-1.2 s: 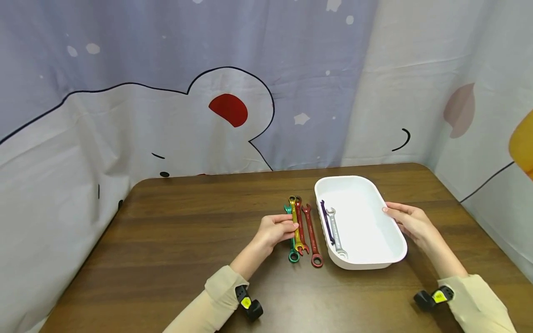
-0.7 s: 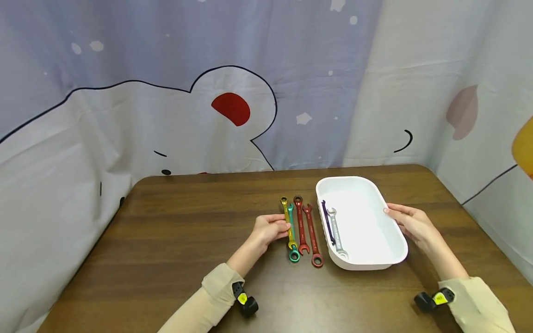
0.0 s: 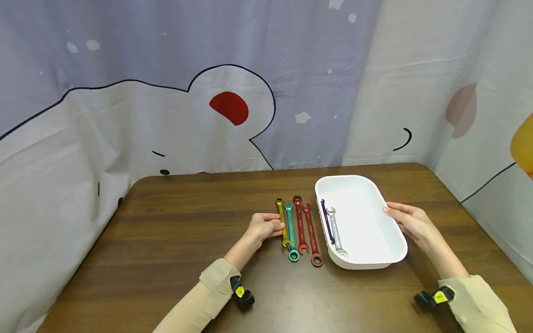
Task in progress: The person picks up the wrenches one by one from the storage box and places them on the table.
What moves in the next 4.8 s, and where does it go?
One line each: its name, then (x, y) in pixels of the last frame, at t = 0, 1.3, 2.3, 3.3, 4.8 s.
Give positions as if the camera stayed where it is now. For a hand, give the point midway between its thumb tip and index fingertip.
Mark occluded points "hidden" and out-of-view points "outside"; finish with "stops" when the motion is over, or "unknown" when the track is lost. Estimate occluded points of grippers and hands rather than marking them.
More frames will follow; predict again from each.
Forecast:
left hand: (280, 220) (280, 222) (279, 222) (283, 220) (313, 207)

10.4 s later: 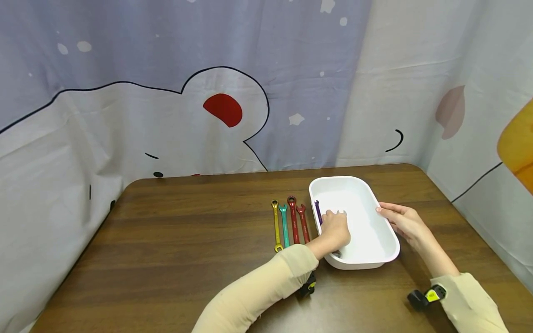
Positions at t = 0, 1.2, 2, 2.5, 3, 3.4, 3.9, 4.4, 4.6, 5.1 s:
silver open-end wrench: (338, 235) (342, 236) (348, 237) (351, 235) (354, 231) (355, 227) (357, 221) (354, 221) (350, 221) (341, 218)
left hand: (339, 227) (340, 231) (342, 232) (346, 232) (350, 223) (352, 218) (353, 211) (352, 211) (347, 211) (339, 207)

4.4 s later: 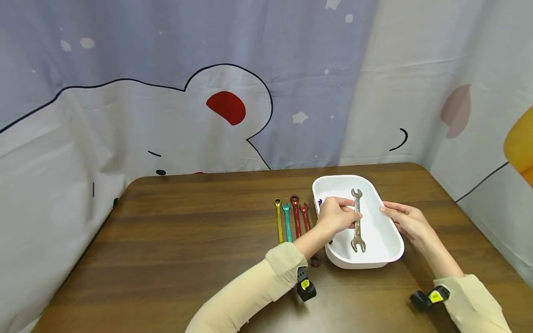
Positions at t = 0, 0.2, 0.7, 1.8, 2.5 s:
silver open-end wrench: (357, 220) (354, 221) (345, 217) (321, 218) (299, 223)
left hand: (355, 211) (351, 211) (342, 207) (319, 209) (296, 214)

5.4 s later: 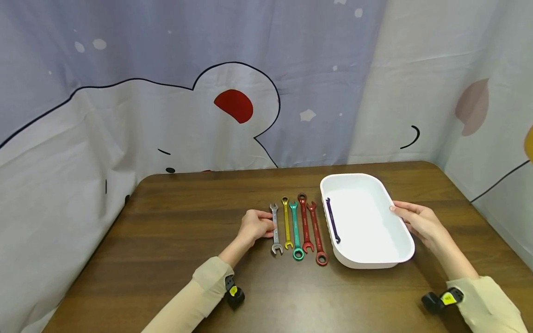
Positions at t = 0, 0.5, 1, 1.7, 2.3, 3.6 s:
left hand: (272, 221) (273, 222) (272, 222) (271, 224) (272, 227) (293, 226)

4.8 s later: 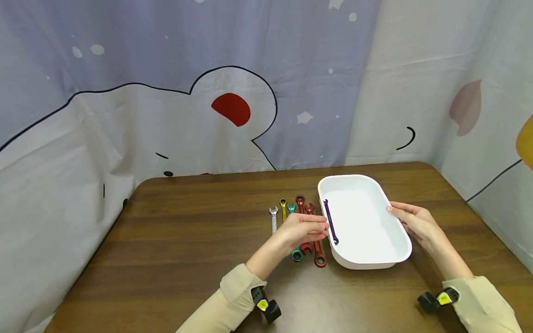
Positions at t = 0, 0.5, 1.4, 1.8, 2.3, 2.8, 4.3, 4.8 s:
purple wrench: (331, 222) (331, 222) (331, 222) (331, 222) (331, 222) (331, 222) (340, 221) (345, 225)
left hand: (323, 223) (331, 220) (342, 214) (347, 215) (344, 213) (349, 217) (343, 213) (348, 222)

